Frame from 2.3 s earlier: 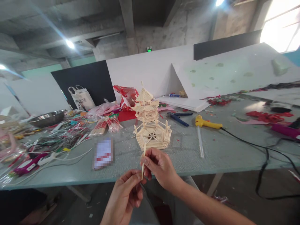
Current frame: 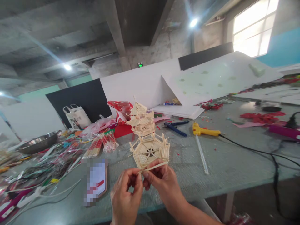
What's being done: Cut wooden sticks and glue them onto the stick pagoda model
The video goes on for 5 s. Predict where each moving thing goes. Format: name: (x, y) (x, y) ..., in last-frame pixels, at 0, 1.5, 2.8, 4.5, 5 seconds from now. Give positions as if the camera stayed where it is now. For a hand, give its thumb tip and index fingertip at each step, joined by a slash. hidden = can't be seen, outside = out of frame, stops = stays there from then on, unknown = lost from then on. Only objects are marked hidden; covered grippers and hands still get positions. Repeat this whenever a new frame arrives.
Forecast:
long wooden stick: (154, 167) (125, 126) (122, 129) hidden (131, 154)
left hand: (141, 175)/(139, 173) (119, 131)/(119, 131) (118, 132)/(119, 133) unknown
right hand: (144, 172)/(149, 172) (118, 130)/(121, 128) (119, 130)/(120, 133) (169, 123)/(172, 123) unknown

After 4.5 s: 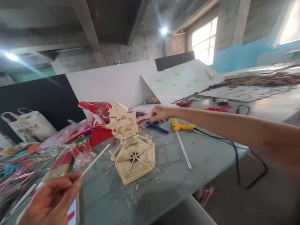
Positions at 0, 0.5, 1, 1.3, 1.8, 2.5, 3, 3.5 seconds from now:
long wooden stick: hidden (110, 166) (100, 167) (92, 161) (75, 171) (71, 169) (80, 164) (89, 161)
blue-handled cutters: (157, 126) (154, 121) (152, 116) (148, 121) (115, 193) (109, 195) (117, 189) (120, 187)

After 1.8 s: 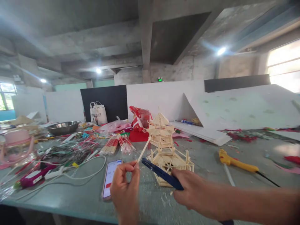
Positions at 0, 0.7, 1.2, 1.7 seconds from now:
long wooden stick: (143, 151) (143, 148) (146, 148) (149, 149)
left hand: (136, 165)/(132, 170) (137, 166)/(138, 169) (140, 162)/(142, 162) (142, 163)/(143, 161)
right hand: (179, 195)/(178, 194) (174, 192)/(175, 193) (173, 191)/(176, 193) (177, 196)/(178, 196)

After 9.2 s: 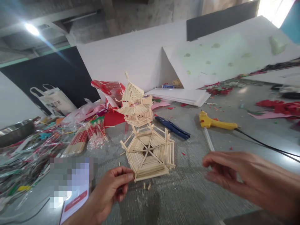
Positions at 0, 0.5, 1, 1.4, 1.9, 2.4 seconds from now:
short cut stick piece: (135, 177) hidden hidden hidden (129, 176) (134, 177)
left hand: (136, 175)/(133, 176) (132, 197)/(132, 201) (143, 210)/(145, 215) (138, 200)/(140, 212) (129, 174)/(126, 186) (134, 174)/(131, 184)

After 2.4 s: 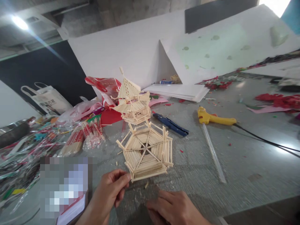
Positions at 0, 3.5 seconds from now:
left hand: (131, 174)/(128, 184) (112, 163)/(112, 167)

